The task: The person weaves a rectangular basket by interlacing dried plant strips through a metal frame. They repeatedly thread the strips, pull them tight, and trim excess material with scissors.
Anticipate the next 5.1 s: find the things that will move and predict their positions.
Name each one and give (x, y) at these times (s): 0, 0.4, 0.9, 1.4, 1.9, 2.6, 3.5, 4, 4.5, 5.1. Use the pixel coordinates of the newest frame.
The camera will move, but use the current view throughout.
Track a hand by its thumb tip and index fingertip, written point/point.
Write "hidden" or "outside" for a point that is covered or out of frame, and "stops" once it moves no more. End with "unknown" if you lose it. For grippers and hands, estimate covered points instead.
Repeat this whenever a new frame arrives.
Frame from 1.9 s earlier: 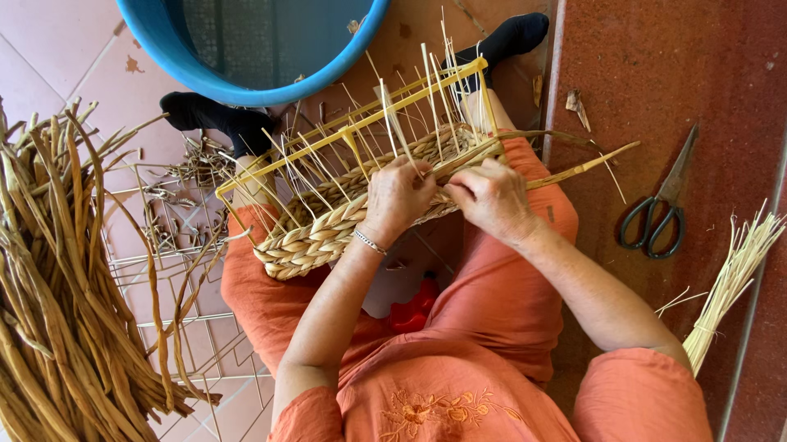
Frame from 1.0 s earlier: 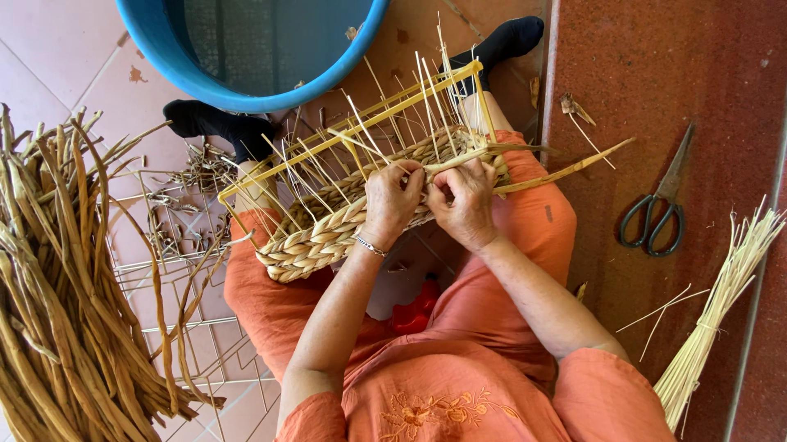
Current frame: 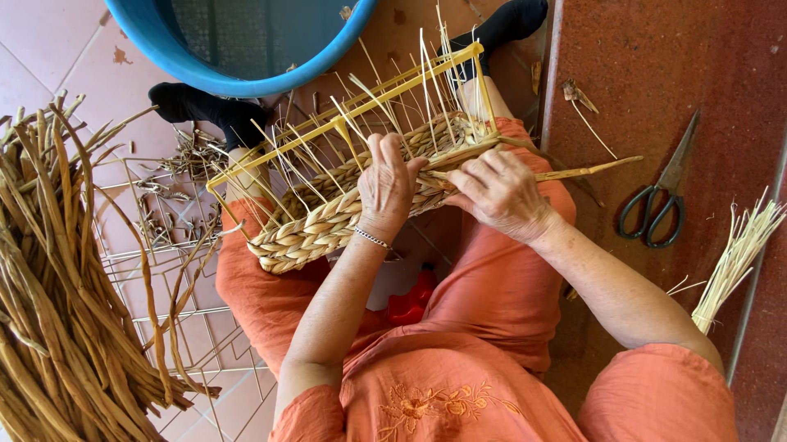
rectangular woven basket on metal frame: (363, 176) (361, 181) (363, 190) (361, 192) (367, 181) (376, 176) (384, 164) (336, 183) (336, 183) (362, 173)
dried plant strip: hidden hidden hidden hidden hidden hidden (142, 319) (339, 326) (595, 234) (589, 197)
left hand: (423, 162)/(396, 143) (424, 161)/(432, 146) (442, 181)/(436, 166) (426, 198)/(422, 193) (369, 213)/(356, 187) (242, 233)/(233, 229) (146, 347)/(143, 347) (319, 343)/(317, 330) (479, 271)/(480, 260) (434, 188)/(431, 174)
right hand: (450, 198)/(456, 174) (469, 176)/(459, 173) (458, 166)/(467, 169) (446, 173)/(471, 168) (463, 165)/(492, 161) (462, 179)/(483, 184) (467, 196)/(472, 198) (353, 317)/(337, 311) (618, 276)/(620, 246) (482, 189)/(489, 184)

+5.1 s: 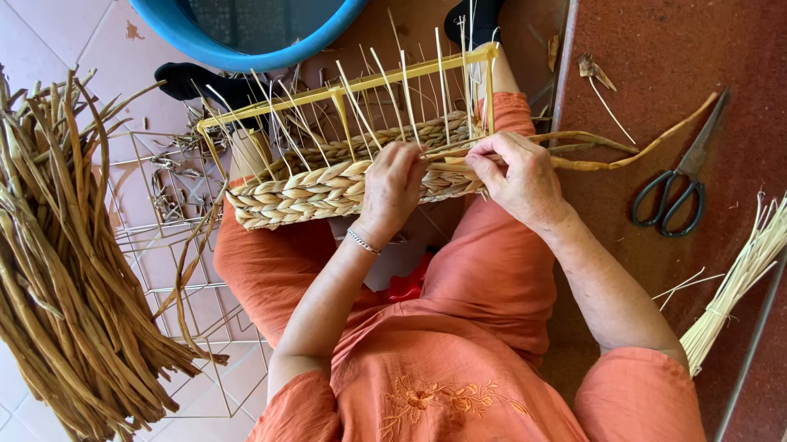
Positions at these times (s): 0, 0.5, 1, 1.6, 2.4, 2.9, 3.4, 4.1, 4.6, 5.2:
rectangular woven basket on metal frame: (359, 153) (356, 157) (358, 156) (350, 163) (348, 163) (349, 164) (346, 168) (338, 167) stops
dried plant strip: (584, 165) (575, 159) (581, 161) (587, 111) (590, 98) (609, 128) (521, 166) (571, 134) (494, 159) (534, 151)
left hand: (423, 162)/(419, 146) (423, 189)/(424, 181) (426, 157)/(419, 142) (431, 171)/(447, 150) (431, 184)/(436, 180) (446, 152)/(439, 125) (445, 176)/(463, 150) (453, 172)/(453, 164) (452, 151)/(440, 117) (469, 167)/(473, 158)
right hand: (471, 161)/(478, 154) (432, 161)/(452, 156) (466, 176)/(481, 166) (483, 143)/(489, 148) (456, 155)/(485, 146) (499, 170)/(522, 158) (515, 175)/(515, 158) (473, 159)/(489, 141) (495, 158)/(508, 151) (527, 145)/(547, 135)

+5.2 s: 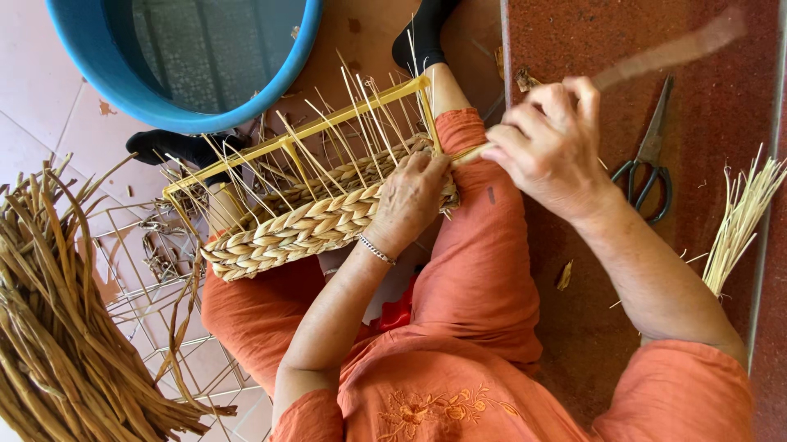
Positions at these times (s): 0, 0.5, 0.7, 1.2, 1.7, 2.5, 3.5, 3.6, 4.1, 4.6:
rectangular woven basket on metal frame: (317, 190) (307, 200) (309, 202) (313, 181) (320, 173) (268, 163) (259, 133) (270, 133) (261, 139) (276, 119)
black-handled scissors: (647, 160) (647, 160) (647, 160) (647, 160) (647, 160) (647, 160) (647, 160) (647, 160) (647, 160) (613, 93)
dried plant strip: (492, 147) (384, 95) (410, 108) (499, 121) hidden hidden hidden hidden hidden hidden
left hand: (436, 172)/(439, 163) (434, 160)/(427, 159) (435, 153)/(426, 162) (403, 169)/(401, 151) (224, 232)/(212, 236) (160, 219)/(107, 200) (92, 184)/(64, 173) (105, 182)/(81, 174) (89, 196)/(84, 187) (325, 174)/(323, 160)
right hand: (481, 143)/(496, 130) (429, 134)/(415, 127) (439, 125)/(427, 114) (528, 86)/(505, 100) (431, 172)/(441, 132) (425, 84)/(435, 105) (434, 21)/(444, 48) (431, 11)/(439, 38) (525, 73)/(532, 70) (599, 130)/(636, 106)

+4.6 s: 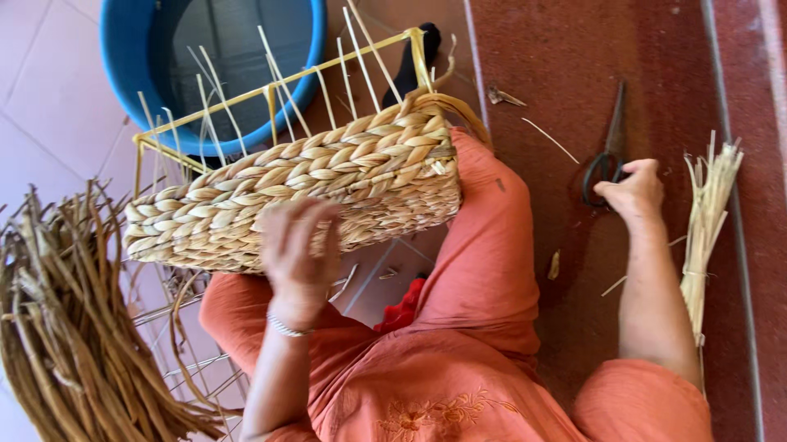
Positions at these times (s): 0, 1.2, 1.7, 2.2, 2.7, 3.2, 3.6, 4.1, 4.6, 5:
rectangular woven basket on metal frame: (295, 172) (311, 187) (304, 186) (350, 180) (331, 197) (381, 204) (412, 216) (351, 235) (382, 215) (383, 204)
black-handled scissors: (609, 153) (529, 214) (621, 148) (631, 192) (535, 202) stops
left hand: (334, 219)/(332, 207) (383, 216)/(328, 183) (354, 229)/(303, 204) (152, 264)/(171, 251) (180, 260)/(191, 247) (260, 245)/(269, 218) (296, 238)/(291, 233) (259, 292)/(248, 273) (291, 275)/(292, 258) (331, 255)/(334, 242)
right hand: (599, 186)/(632, 165) (523, 224)/(540, 181) (585, 179)/(621, 151) (623, 213)/(653, 185) (433, 215)/(450, 195) (385, 300)/(390, 276) (374, 302)/(367, 290) (353, 312)/(341, 295) (435, 206)/(449, 165) (397, 225)/(394, 211)

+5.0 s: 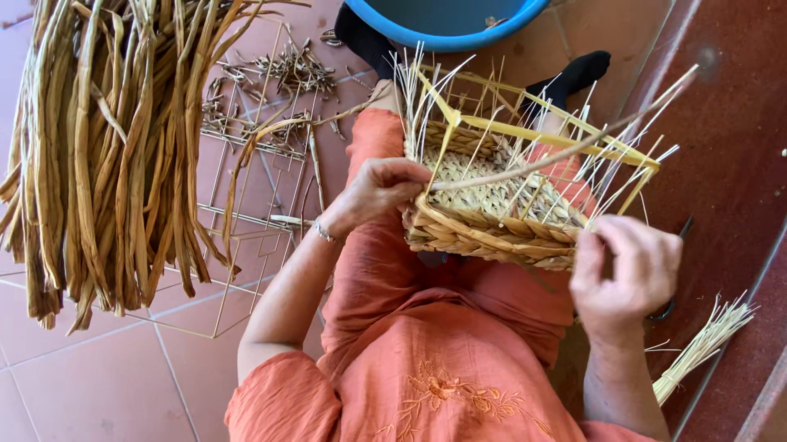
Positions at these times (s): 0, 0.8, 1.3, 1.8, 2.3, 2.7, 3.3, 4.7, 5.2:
rectangular woven basket on metal frame: (516, 178) (503, 159) (496, 174) (511, 165) (521, 165) stops
dried plant strip: hidden (217, 210) (365, 202) (507, 251) (475, 238) (468, 196) (466, 203) (500, 183) (505, 187)
left hand: (420, 187)/(432, 176) (254, 212)/(240, 208) (354, 228)/(352, 217) (380, 257)/(392, 235) (443, 250)/(437, 230) (433, 187)/(445, 174) (432, 190)/(449, 158) (435, 191)/(456, 139) (450, 198)/(458, 175)
right hand: (580, 223)/(596, 213) (491, 215)/(499, 214) (417, 236)/(416, 209) (624, 259)/(634, 249) (473, 239)/(475, 220) (477, 193)/(479, 191) (453, 216)/(464, 206) (534, 189)/(539, 170) (535, 183)/(528, 179)

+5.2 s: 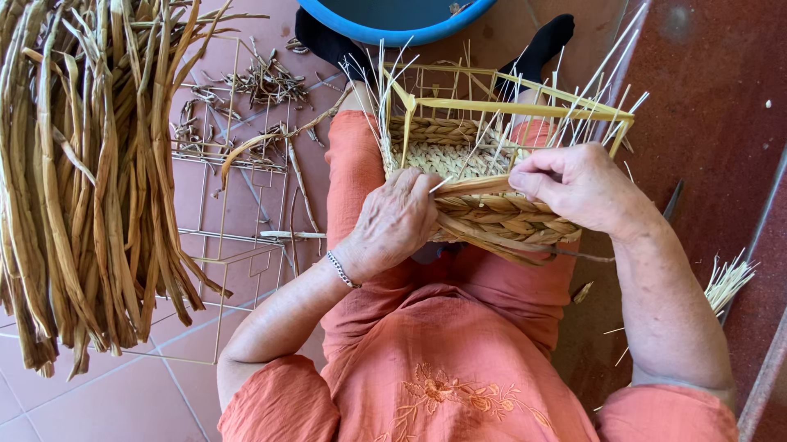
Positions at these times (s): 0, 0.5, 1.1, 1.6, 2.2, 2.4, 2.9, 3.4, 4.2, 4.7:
dried plant strip: (486, 185) (478, 200) (485, 211) (491, 198) (488, 217) (496, 212) (503, 215) (511, 208) (512, 208) (527, 219)
left hand: (431, 199)/(438, 176) (417, 218)/(429, 197) (436, 199)/(458, 175) (456, 208)/(463, 190) (449, 202)/(451, 188) (451, 192)/(454, 144) (458, 210)/(482, 182) (486, 220)/(485, 198) (472, 183)/(473, 160) (469, 227)/(494, 196)
right hand: (516, 179)/(509, 175) (464, 199)/(487, 188) (479, 231)/(478, 210) (507, 202)/(505, 199) (486, 221)/(501, 214) (485, 247)/(513, 225) (517, 232)/(524, 217) (525, 204)/(519, 194) (511, 225)/(540, 211) (544, 241)/(555, 221)

